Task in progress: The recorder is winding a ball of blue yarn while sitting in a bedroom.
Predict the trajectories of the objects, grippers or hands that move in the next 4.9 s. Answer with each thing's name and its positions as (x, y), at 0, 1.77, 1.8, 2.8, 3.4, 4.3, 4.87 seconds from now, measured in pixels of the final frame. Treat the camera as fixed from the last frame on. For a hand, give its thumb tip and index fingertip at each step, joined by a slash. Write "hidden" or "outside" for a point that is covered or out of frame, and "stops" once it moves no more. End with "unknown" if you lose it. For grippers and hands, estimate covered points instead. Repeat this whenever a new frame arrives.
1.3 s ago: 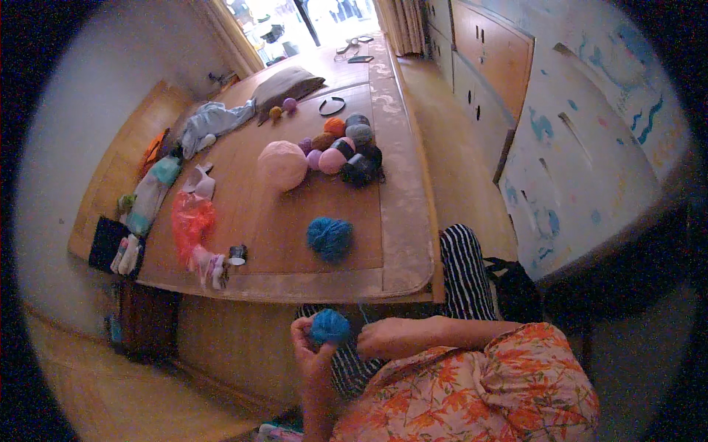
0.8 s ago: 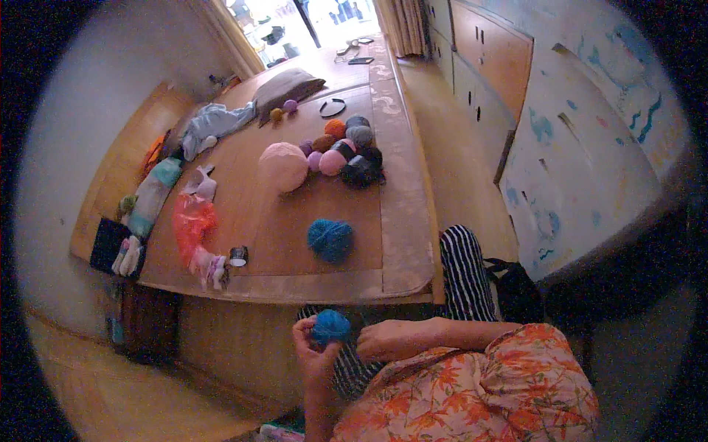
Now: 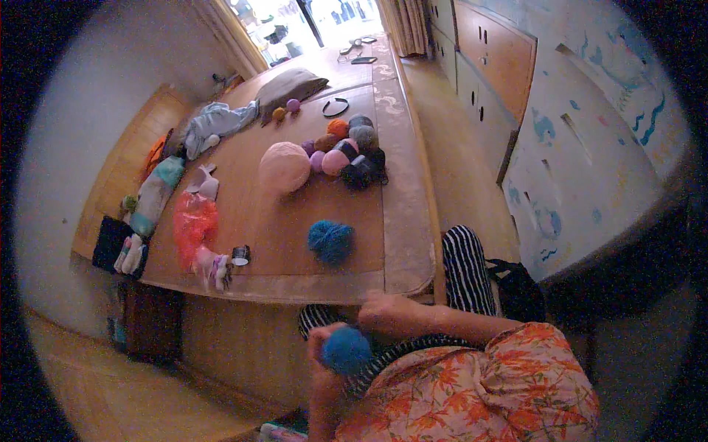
round blue yarn ball: (346, 350) (365, 360) (362, 363) (357, 356) (323, 341) (351, 357) (334, 349)
left hand: (359, 360)/(339, 329) (358, 363)/(344, 339) (359, 368)/(346, 342) (362, 372)/(342, 339) (341, 355)/(322, 325) (360, 368)/(345, 336) (351, 371)/(332, 336)

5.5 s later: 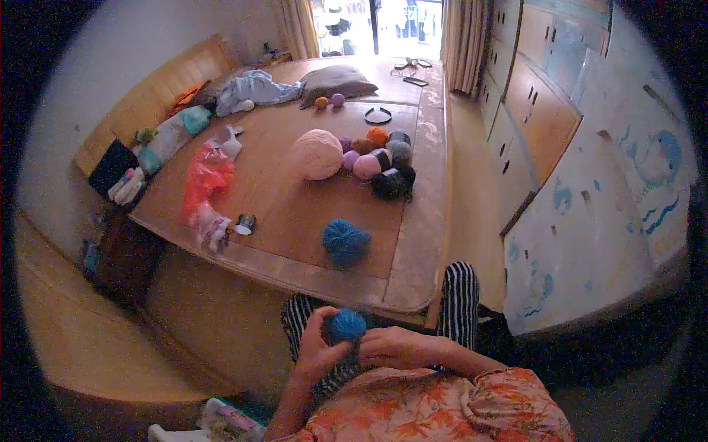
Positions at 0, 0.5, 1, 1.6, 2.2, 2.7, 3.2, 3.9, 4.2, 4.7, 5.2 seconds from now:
round blue yarn ball: (345, 328) (339, 326) (335, 315) (342, 319) (338, 312) (357, 339) (362, 339) (340, 312) (366, 332) (348, 322) (341, 310)
left hand: (350, 346)/(338, 317) (346, 342)/(329, 312) (338, 334)/(322, 305) (344, 331)/(332, 301) (340, 323)/(328, 294) (353, 349)/(346, 310) (360, 356)/(356, 320) (346, 334)/(331, 301) (360, 345)/(353, 313) (350, 328)/(341, 301) (341, 319)/(331, 291)
right hand: (368, 359)/(366, 355) (371, 357)/(362, 352) (367, 347)/(362, 345) (367, 341)/(366, 339) (371, 332)/(365, 329) (376, 313)/(372, 311) (369, 315)/(369, 311) (367, 330)/(366, 327) (371, 317)/(368, 313) (368, 326)/(364, 322) (364, 326)/(362, 324)

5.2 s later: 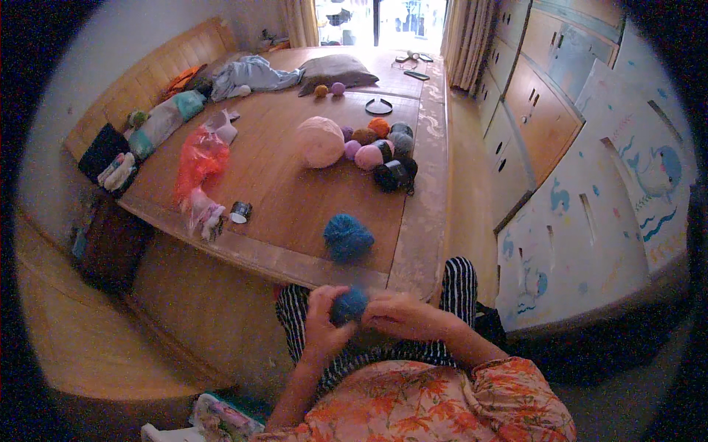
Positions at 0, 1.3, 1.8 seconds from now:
round blue yarn ball: (348, 306) (364, 328) (368, 330)
left hand: (347, 315)/(339, 286) (368, 345)/(356, 306) (363, 342)/(355, 306)
right hand: (374, 324)/(371, 321) (375, 310)/(371, 306) (377, 305)/(373, 300)

